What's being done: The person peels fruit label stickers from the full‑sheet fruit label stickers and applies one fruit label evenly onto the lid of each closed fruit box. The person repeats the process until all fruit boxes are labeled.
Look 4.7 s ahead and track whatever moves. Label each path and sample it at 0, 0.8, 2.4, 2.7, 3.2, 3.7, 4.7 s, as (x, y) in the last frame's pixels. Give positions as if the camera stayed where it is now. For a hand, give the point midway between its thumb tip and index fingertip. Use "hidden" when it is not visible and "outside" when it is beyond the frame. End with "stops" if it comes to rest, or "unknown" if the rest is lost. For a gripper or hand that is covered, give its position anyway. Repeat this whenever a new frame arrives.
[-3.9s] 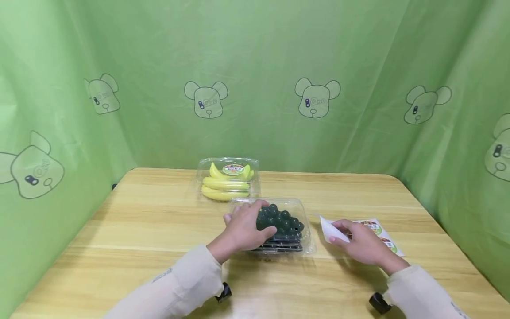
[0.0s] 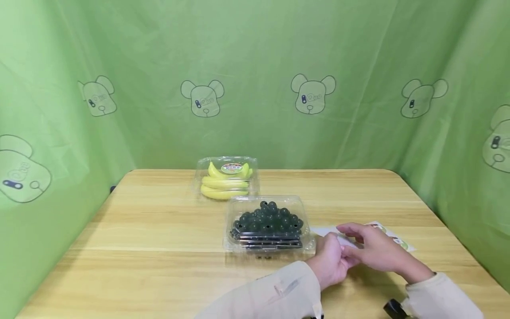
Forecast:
right hand: (348, 236) (365, 222) (361, 231) (362, 231) (362, 232) (363, 231) (365, 229)

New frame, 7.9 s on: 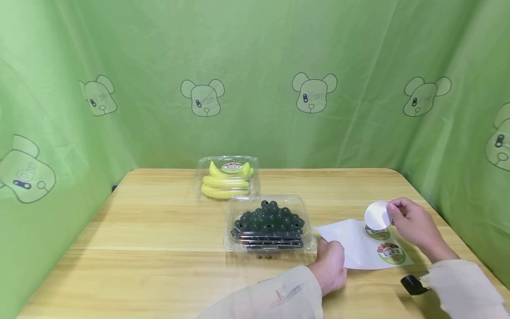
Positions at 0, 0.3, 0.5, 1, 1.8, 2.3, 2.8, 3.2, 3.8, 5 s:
round fruit label sticker: (378, 215) (377, 216) (377, 217) (374, 217) (372, 214) (371, 210) (370, 211) (369, 210) (368, 212) (368, 220)
right hand: (397, 206) (397, 206) (396, 207) (394, 207) (392, 207) (388, 208) (386, 211) stops

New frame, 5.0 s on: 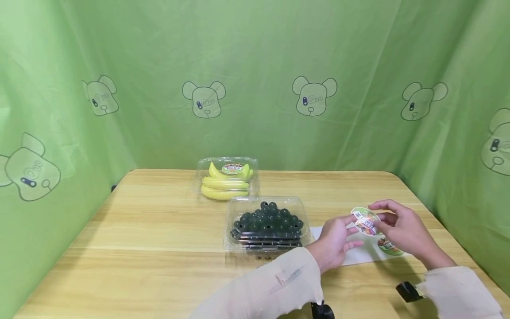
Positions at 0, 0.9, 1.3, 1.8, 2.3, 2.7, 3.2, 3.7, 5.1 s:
round fruit label sticker: (366, 222) (369, 233) (368, 227) (365, 225) (358, 215) (349, 210) (336, 209) (325, 208) (284, 209)
left hand: (366, 216) (373, 219) (373, 222) (369, 224) (366, 220) (357, 210) (344, 209) (330, 209) (288, 208)
right hand: (382, 214) (380, 214) (384, 210) (384, 209) (378, 206) (370, 203) (354, 200) (343, 202) (306, 206)

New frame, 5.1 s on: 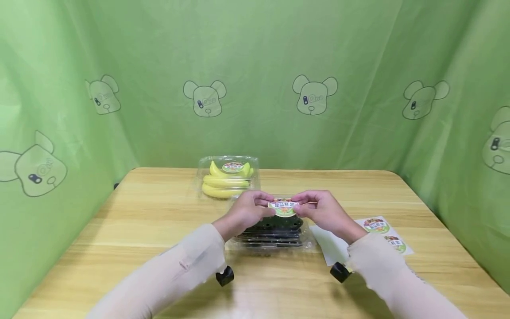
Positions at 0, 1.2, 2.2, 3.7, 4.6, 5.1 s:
round fruit label sticker: (284, 207) (269, 209) (269, 212) stops
left hand: (288, 206) (274, 209) (273, 211) (274, 213) (273, 207) (274, 208)
right hand: (305, 204) (290, 207) stops

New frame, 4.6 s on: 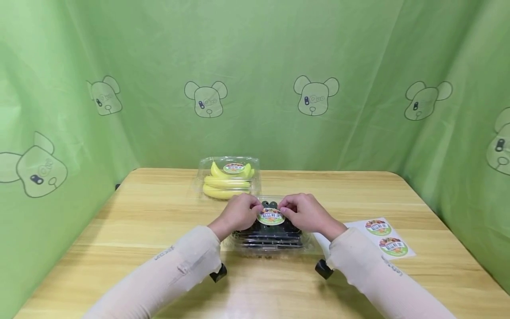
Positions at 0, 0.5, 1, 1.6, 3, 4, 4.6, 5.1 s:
clear plastic box of dark grapes: (269, 224) (269, 224) (269, 224) (269, 224) (268, 225) (269, 224) (272, 220) (276, 215)
round fruit label sticker: (271, 216) (270, 217) (271, 216) (270, 217) (270, 217) (270, 215) (274, 211) (279, 206)
left hand: (274, 209) (275, 209) (273, 207) (230, 186) (240, 210) (243, 209) (247, 206) (252, 201)
right hand: (292, 211) (291, 211) (291, 208) (322, 188) (316, 211) (316, 211) (319, 207) (324, 202)

